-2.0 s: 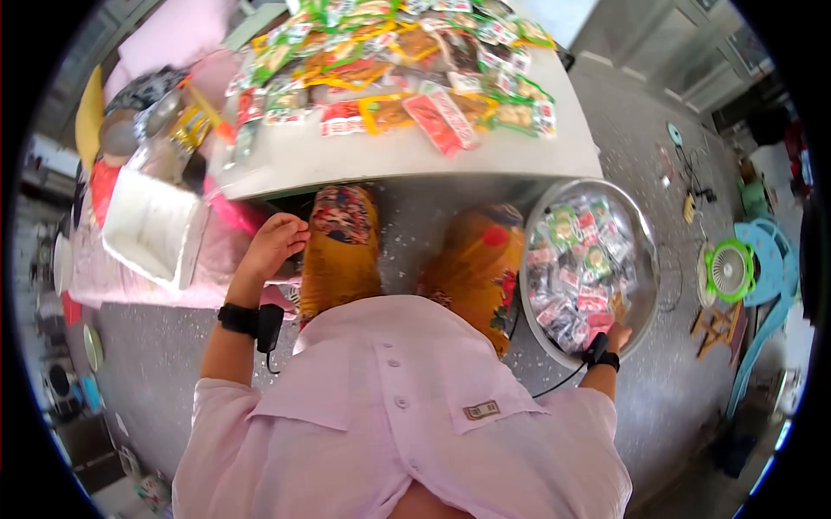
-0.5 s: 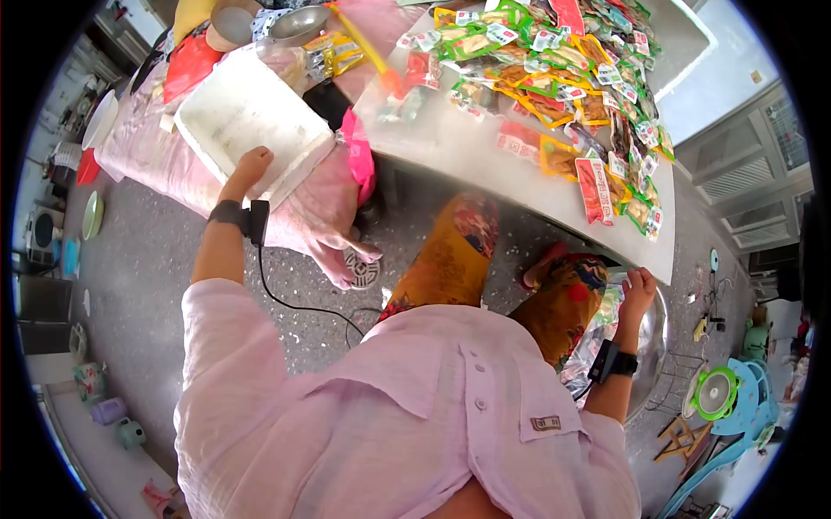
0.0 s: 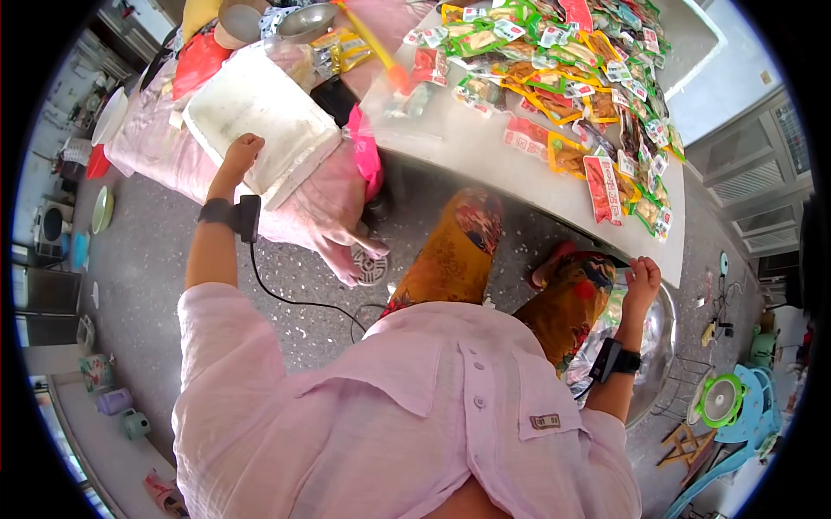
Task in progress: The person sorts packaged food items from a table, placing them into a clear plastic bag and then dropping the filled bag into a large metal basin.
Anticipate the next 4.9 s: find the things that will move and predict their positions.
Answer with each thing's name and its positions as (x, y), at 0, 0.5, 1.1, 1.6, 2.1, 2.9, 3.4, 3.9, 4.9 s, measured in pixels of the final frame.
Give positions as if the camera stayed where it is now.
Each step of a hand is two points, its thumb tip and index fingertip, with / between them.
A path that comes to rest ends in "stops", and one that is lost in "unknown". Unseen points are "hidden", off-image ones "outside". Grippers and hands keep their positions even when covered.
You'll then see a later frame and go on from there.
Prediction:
clear plastic zip bag: (260, 123) (381, 121) (472, 163) (500, 110) (473, 127) (465, 131) (471, 139) (469, 139) (491, 148)
clear packet of dark meat: (595, 136) (595, 136) (595, 136) (595, 136) (597, 134) (605, 189) (552, 206) (552, 217) (519, 153)
left hand: (263, 141)/(262, 147) (393, 141)/(401, 144) (498, 188)/(496, 192) (517, 152)/(521, 144) (516, 169)/(513, 166) (519, 170)/(516, 165) (522, 177)/(519, 174) (521, 179)/(517, 178) (534, 195)/(537, 186)
right hand: (642, 264)/(643, 259) (562, 207)/(560, 201) (522, 193)/(521, 194) (543, 159)/(541, 163) (595, 138)/(598, 134) (605, 160)/(602, 161) (536, 176)/(536, 180) (564, 234)/(558, 227) (539, 179)/(539, 176)

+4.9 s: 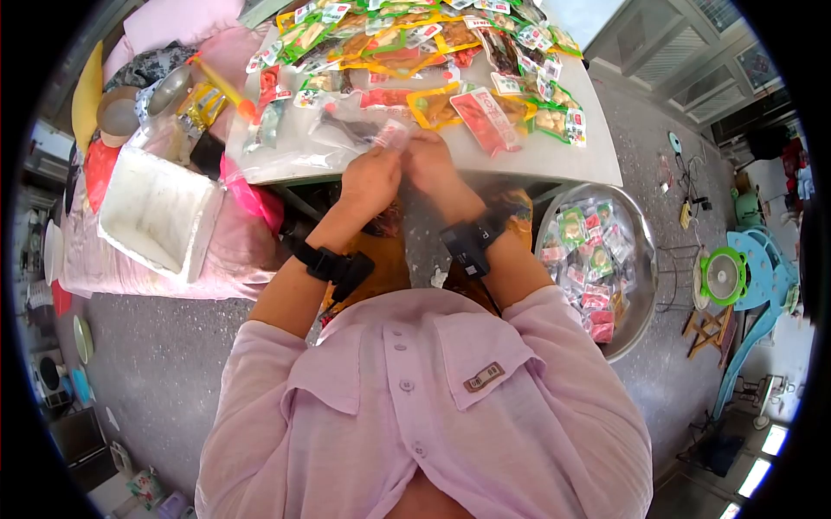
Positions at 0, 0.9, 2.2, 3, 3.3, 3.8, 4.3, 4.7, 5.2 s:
clear packet of dark brown meat: (500, 49) (497, 44) (635, 276) hidden hidden (588, 275) stops
clear packet of dark meat: hidden hidden hidden (312, 42) (319, 21) (455, 101) (433, 162) (436, 165) (438, 213)
left hand: (395, 163)/(396, 153) (392, 158)/(389, 154) (392, 163)/(388, 155) (295, 68)/(301, 54) (284, 37)/(283, 30) (397, 140)/(400, 131) (456, 213)/(456, 213) (407, 168)/(409, 166) (426, 231)/(431, 225)
right hand: (401, 143)/(399, 140) (493, 66)/(502, 62) (639, 290)/(643, 284) (607, 195)/(606, 191) (581, 176)/(579, 171) (450, 177)/(455, 156) (481, 183)/(479, 177) (493, 177)/(490, 171) (486, 184)/(480, 171)

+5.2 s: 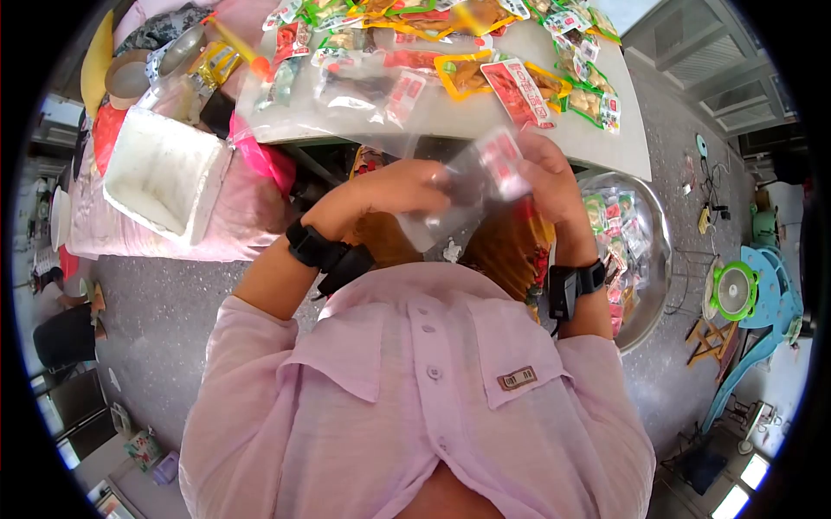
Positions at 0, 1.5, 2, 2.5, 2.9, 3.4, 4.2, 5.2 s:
clear packet of dark meat: (464, 186) (458, 124) (378, 97) (372, 101) stops
clear packet of dark meat: hidden hidden hidden hidden hidden (342, 3) (445, 100) (481, 139)
left hand: (446, 204)/(453, 197) (416, 122)/(412, 121) (419, 128)/(415, 127) (383, 60)/(375, 49) (375, 49)/(378, 42) (333, 8)/(332, 1) (439, 167)/(439, 156) (392, 128)/(377, 90)
right hand: (516, 160)/(510, 145) (494, 119)/(491, 114) (426, 115)/(418, 116) (434, 103)/(430, 98) (446, 102)/(445, 97) (471, 104)/(467, 100) (472, 141)/(469, 128) (518, 164)/(512, 148)

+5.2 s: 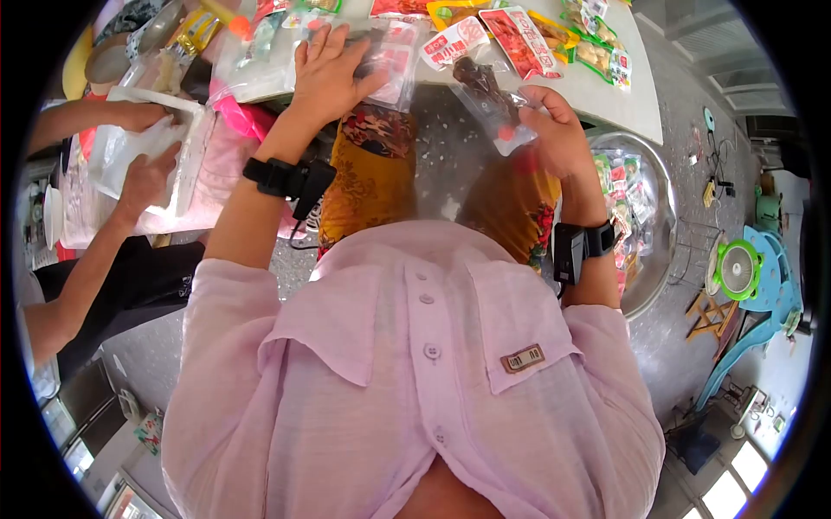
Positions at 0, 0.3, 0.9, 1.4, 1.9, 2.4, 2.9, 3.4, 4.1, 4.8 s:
clear plastic zip bag: (361, 62) (351, 61) (352, 60) (348, 58) (340, 65) (342, 62) (368, 86) (618, 142) (600, 268) hidden
clear packet of dark meat: (370, 54) (350, 51) hidden hidden hidden hidden hidden hidden hidden hidden
clear packet of dark meat: (480, 83) (468, 89) (407, 64) (359, 54) (334, 53) (339, 46) (386, 78) (639, 142) hidden hidden
left hand: (380, 74)/(363, 35) (417, 90)/(401, 78) (401, 93)/(396, 92) (397, 96)/(395, 93) (394, 97)/(392, 94) (376, 106)/(382, 70) (401, 145)/(415, 121) (412, 177)/(424, 162) (403, 171)/(413, 155) (256, 128)/(248, 116)
right hand: (522, 112)/(515, 95) (510, 109)/(502, 95) (457, 58)/(443, 54) (421, 53)/(419, 55) (393, 56)/(394, 55) (418, 72)/(416, 80) (395, 83)/(412, 67) (661, 189)/(664, 182) (647, 306)/(643, 301) (607, 149)/(607, 144)

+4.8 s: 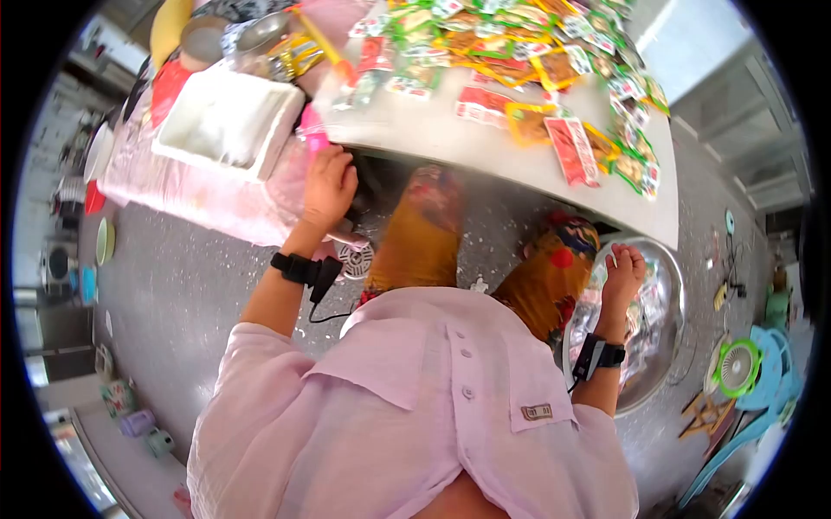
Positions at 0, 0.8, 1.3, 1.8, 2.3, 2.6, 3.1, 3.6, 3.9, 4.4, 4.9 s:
clear plastic zip bag: hidden (231, 119) (372, 179) (424, 196) (431, 200) (432, 191) (426, 107) (409, 112) (409, 120) (412, 122) (421, 118)
red and white snack packet: (573, 151) (573, 151) (573, 151) (573, 151) (573, 151) (573, 151) (573, 151) (573, 151) (560, 138) (522, 155) (493, 140)
left hand: (350, 170)/(346, 157) (228, 122)/(230, 126) (407, 181)/(403, 185) (451, 215)/(450, 220) (436, 206)/(436, 208) (437, 219)/(438, 200) (427, 146)/(436, 128) (464, 148)/(464, 140) (466, 148)/(464, 143) (468, 150)/(470, 138) (484, 155)/(490, 145)
right hand: (626, 251)/(627, 246) (577, 210)/(575, 205) (455, 189)/(448, 187) (461, 203)/(455, 202) (464, 207)/(462, 208) (447, 205)/(444, 205) (472, 141)/(471, 138) (585, 181)/(604, 182) (571, 170)/(584, 166) (557, 166)/(557, 161) (524, 149)/(523, 150)

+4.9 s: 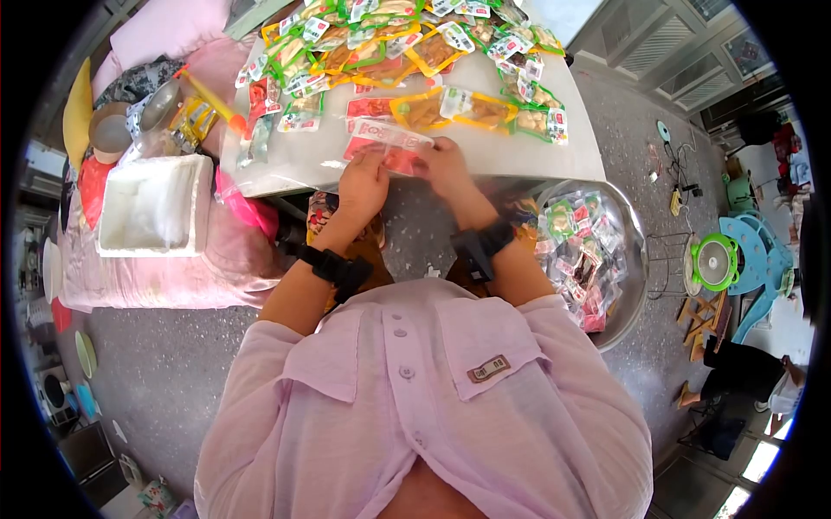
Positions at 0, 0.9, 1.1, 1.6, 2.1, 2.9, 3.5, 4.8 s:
red and white snack packet: (387, 147) (339, 141) (337, 141) (331, 143) (326, 148) (327, 148) (329, 147) (328, 140)
red and white snack packet: (370, 110) (370, 110) (370, 110) (368, 113) (393, 118) (419, 163) (436, 147) (316, 165)
yellow-edged snack packet: (417, 110) (417, 110) (433, 101) stops
left hand: (381, 165)/(383, 154) (376, 166)/(375, 158) (377, 166)/(376, 159) (372, 164)/(372, 158) (372, 162)/(365, 155) (388, 175)/(390, 157) (373, 173)/(363, 170) (373, 161)/(370, 160)
right hand: (417, 146)/(417, 146) (400, 115)/(396, 107) (420, 110)/(418, 99) (392, 122)/(395, 114) (419, 112)/(418, 120) (447, 165)/(434, 154) (460, 162)/(454, 154) (372, 149)/(365, 148)

